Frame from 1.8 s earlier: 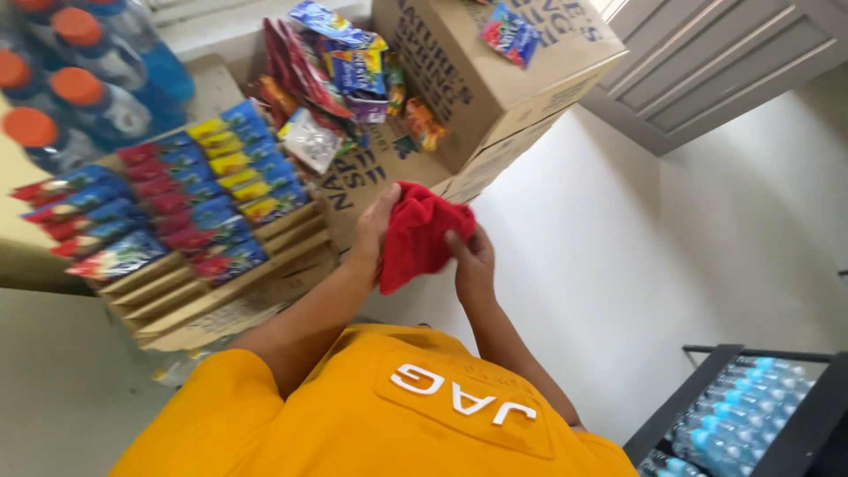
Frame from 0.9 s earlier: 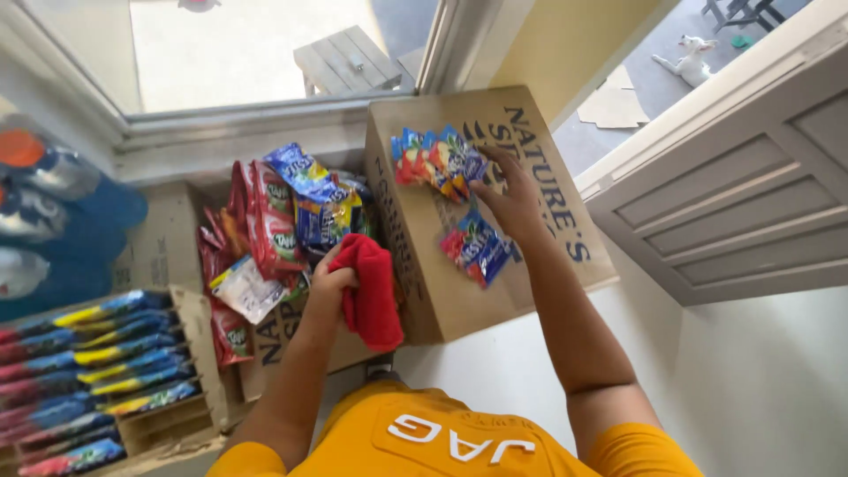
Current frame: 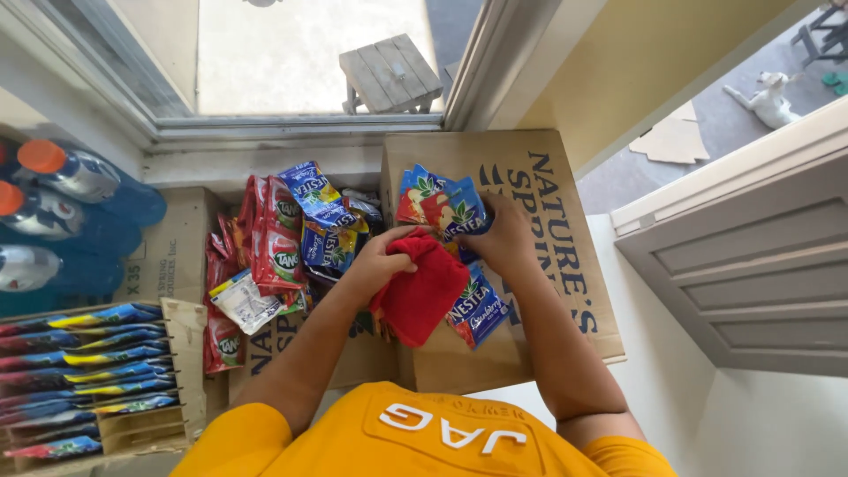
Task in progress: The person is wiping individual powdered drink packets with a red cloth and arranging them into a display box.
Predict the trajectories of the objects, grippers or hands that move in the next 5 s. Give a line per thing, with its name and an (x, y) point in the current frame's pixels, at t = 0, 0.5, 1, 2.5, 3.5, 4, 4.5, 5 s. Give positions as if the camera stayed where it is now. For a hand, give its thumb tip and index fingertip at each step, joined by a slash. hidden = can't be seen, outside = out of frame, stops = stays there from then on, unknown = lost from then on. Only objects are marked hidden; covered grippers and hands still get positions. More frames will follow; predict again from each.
red cloth: (421, 286) (298, 323) outside outside outside outside outside outside
Nestea apple packet: (435, 208) (444, 249) hidden hidden outside outside outside outside
Nestea apple packet: (457, 213) (457, 279) hidden outside outside outside outside outside
left hand: (415, 272)/(424, 230) (302, 337)/(232, 317) outside outside outside outside outside outside
right hand: (455, 239)/(474, 201) (465, 274)/(458, 258) outside outside outside outside outside/(23, 469) outside

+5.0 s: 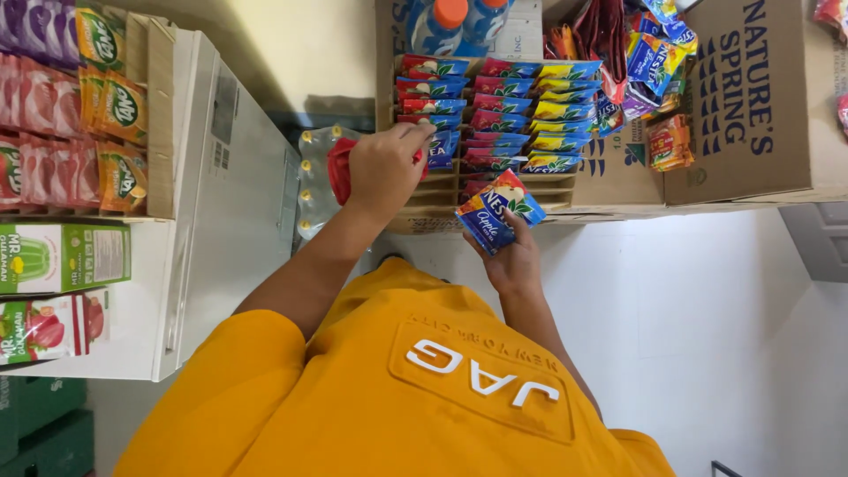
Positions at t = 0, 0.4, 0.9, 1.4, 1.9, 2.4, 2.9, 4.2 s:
red cloth: (351, 168) (374, 189) (516, 205) (474, 204) (544, 239) (412, 260) (386, 237) (386, 230)
Nestea apple packet: (500, 212) (488, 217) (488, 225) (488, 233) (492, 212) (497, 188) (430, 176) (432, 172)
left hand: (428, 140)/(433, 133) (447, 163)/(453, 146) (540, 264)/(547, 203) (491, 199)/(478, 181) (547, 287)/(560, 237) (407, 234)/(419, 235) (407, 211)/(400, 189) (413, 209)/(409, 189)
right hand: (510, 209)/(500, 209) (525, 201)/(488, 200) (506, 211)/(481, 199) (509, 225)/(476, 218) (547, 201)/(533, 168) (534, 152)/(534, 157) (451, 157)/(454, 159) (450, 152)/(450, 151)

